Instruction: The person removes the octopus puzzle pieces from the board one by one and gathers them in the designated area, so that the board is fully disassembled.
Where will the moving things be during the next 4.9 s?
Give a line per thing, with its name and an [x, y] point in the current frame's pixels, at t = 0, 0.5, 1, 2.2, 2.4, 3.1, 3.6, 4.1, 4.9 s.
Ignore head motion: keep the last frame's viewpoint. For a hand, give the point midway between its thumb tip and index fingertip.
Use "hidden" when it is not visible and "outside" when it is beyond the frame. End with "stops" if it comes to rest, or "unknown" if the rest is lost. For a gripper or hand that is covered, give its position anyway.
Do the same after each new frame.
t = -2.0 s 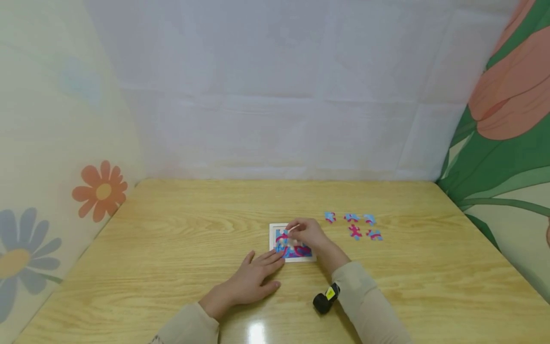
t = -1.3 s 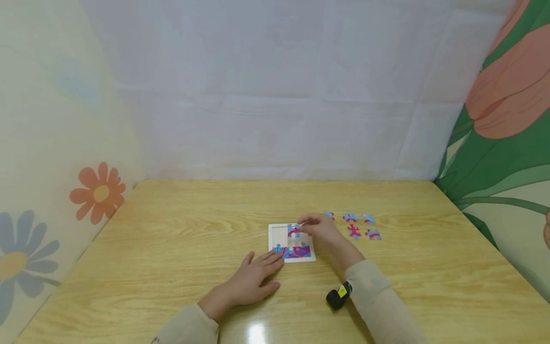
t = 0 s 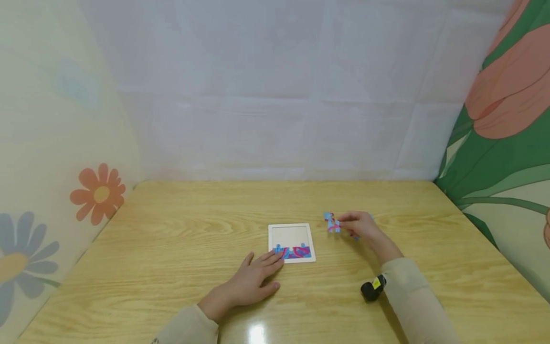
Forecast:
right hand: [321, 221] [320, 224] [319, 225] [316, 221] [310, 223] [292, 240] [289, 243] stops

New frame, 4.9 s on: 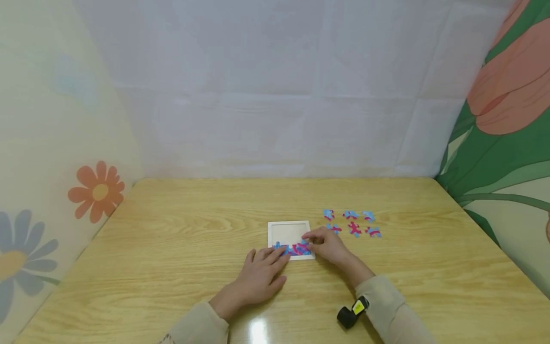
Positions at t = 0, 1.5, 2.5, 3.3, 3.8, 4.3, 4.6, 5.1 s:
magenta and blue corner puzzle piece: [304, 247] [309, 243] [350, 238] [379, 242] [382, 247] stops
right hand: [287, 241] [293, 234] [333, 228] [361, 233] [364, 236] stops

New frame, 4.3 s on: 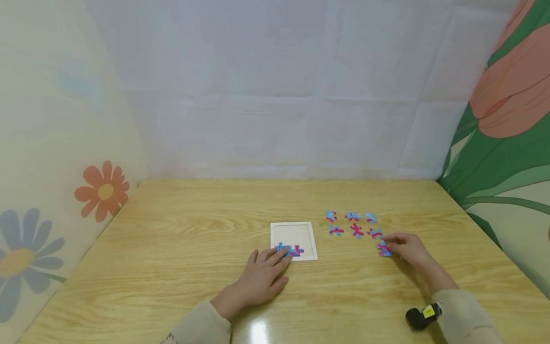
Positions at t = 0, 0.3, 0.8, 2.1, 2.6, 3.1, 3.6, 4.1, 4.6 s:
right hand: [366, 240] [366, 241] [367, 240] [305, 222] [289, 230] [284, 240] [281, 244] stops

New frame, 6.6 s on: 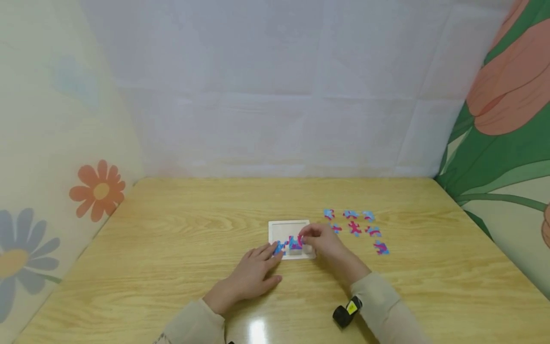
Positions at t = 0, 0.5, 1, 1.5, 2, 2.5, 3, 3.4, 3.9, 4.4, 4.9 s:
blue and pink edge puzzle piece: [295, 243] [314, 236] [337, 236] [354, 243] [361, 248] stops
right hand: [283, 237] [302, 230] [325, 230] [340, 235] [347, 240] [348, 242] [343, 235] [308, 231] [271, 238] [264, 243] [264, 244]

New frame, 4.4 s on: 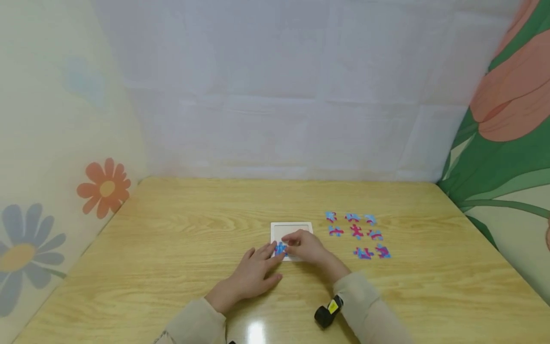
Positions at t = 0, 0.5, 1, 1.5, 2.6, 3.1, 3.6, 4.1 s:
mostly blue corner puzzle piece: [280, 248] [281, 249] [280, 249] [281, 248] [292, 244] [315, 238] [334, 240] [340, 246]
left hand: [266, 261] [262, 257] [257, 249] unknown
right hand: [265, 243] [266, 245] [265, 245] [265, 243] [278, 234] [301, 229] [318, 232] [324, 238]

